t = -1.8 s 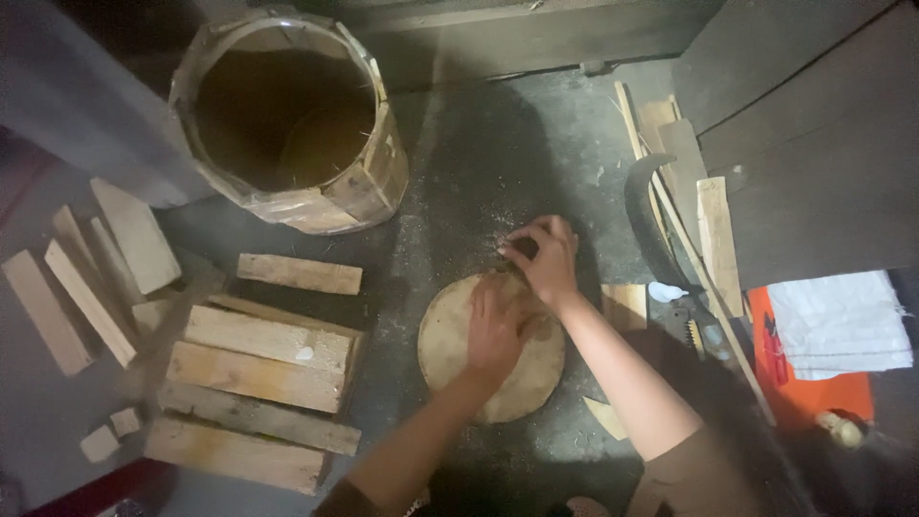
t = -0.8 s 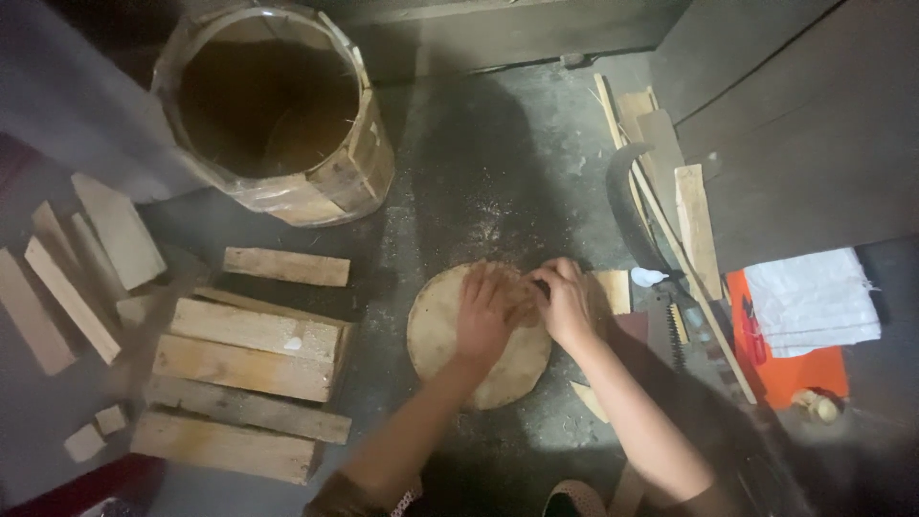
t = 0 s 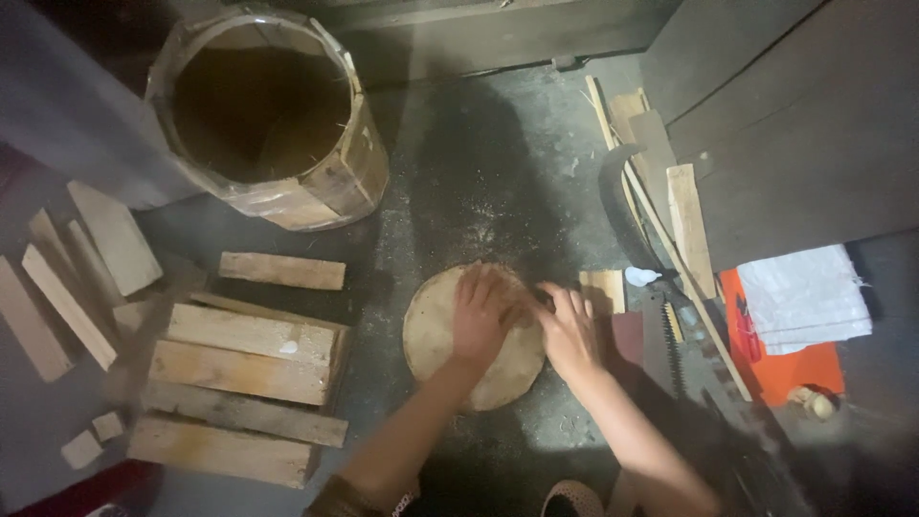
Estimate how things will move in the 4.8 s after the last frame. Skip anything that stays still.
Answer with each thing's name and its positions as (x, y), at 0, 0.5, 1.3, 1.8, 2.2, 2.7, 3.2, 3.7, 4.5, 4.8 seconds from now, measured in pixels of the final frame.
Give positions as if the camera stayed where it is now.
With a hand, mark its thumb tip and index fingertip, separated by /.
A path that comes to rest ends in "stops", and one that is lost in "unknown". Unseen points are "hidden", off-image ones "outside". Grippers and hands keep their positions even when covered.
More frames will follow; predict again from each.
small white glue bottle: (639, 276) (639, 276) (639, 276) (639, 276) (639, 276) (639, 276) (639, 276) (640, 276) (553, 294) (541, 293)
right hand: (543, 312)/(529, 304) (542, 313)/(526, 302) (542, 308)/(527, 301) (540, 310)/(528, 303) (542, 308)/(535, 302) (544, 308)/(537, 303) (572, 314)/(576, 312) (628, 287)/(654, 283) (561, 303)/(561, 293) (549, 299)/(545, 291)

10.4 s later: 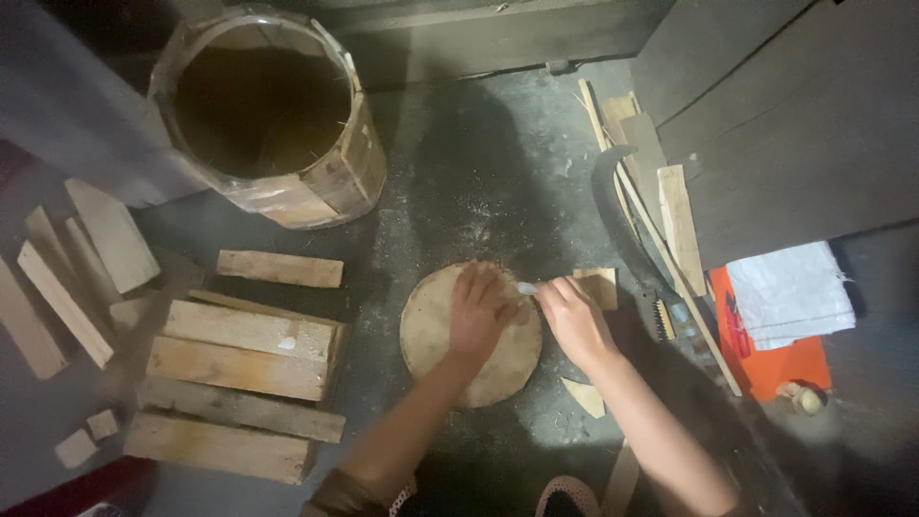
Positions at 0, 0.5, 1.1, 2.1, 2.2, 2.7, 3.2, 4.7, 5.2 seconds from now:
small white glue bottle: (528, 289) (528, 290) (556, 273) (622, 244) stops
right hand: (539, 295)/(536, 290) (538, 296)/(536, 291) (567, 283)/(565, 274) (615, 256)/(630, 258) (620, 260)/(640, 257) (523, 357)/(521, 346) (522, 355)/(525, 348) (535, 309)/(528, 305) (525, 313)/(513, 300)

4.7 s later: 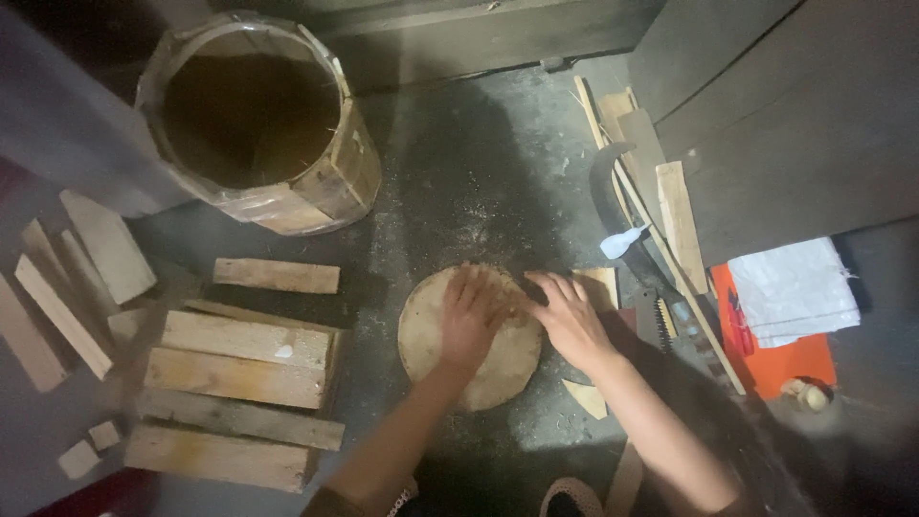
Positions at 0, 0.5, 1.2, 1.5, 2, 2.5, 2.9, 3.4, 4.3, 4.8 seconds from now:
left hand: (511, 308)/(497, 286) (509, 308)/(495, 287) (511, 309)/(492, 287) (511, 309)/(493, 289) (503, 317)/(495, 291) (502, 343)/(514, 316) stops
right hand: (534, 311)/(527, 307) (523, 315)/(511, 302) (536, 314)/(520, 300) (536, 315)/(520, 302) (537, 317)/(520, 303) (537, 312)/(526, 308) (539, 308)/(515, 299) (518, 305)/(501, 292) (531, 314)/(512, 303) (535, 311)/(511, 297)

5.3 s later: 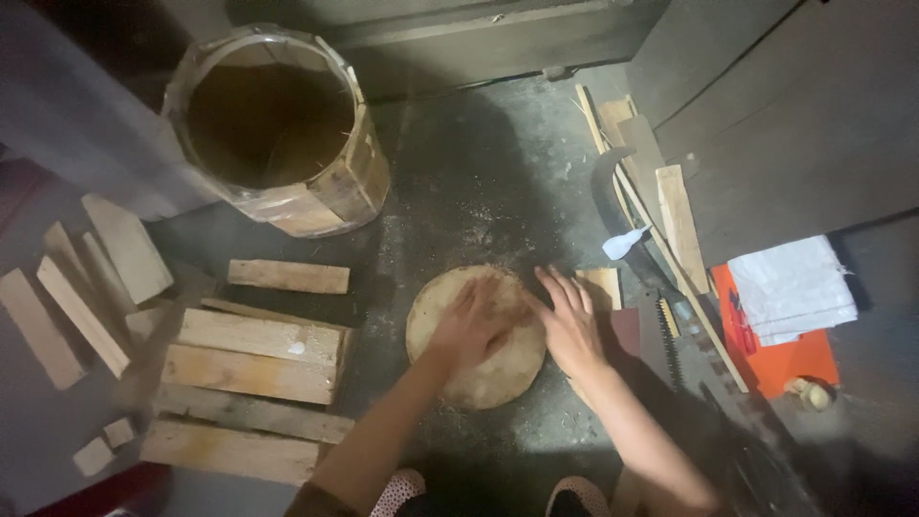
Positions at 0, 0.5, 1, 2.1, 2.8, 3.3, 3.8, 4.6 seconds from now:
small white glue bottle: (620, 244) (620, 244) (620, 244) (620, 244) (623, 242) (556, 300) (533, 303) (530, 302)
right hand: (541, 310)/(521, 293) (540, 309)/(521, 295) (546, 310)/(523, 295) (629, 252)/(644, 261) (618, 239)/(636, 247) (554, 311)/(568, 306) (542, 309)/(543, 301) (537, 311)/(539, 304)

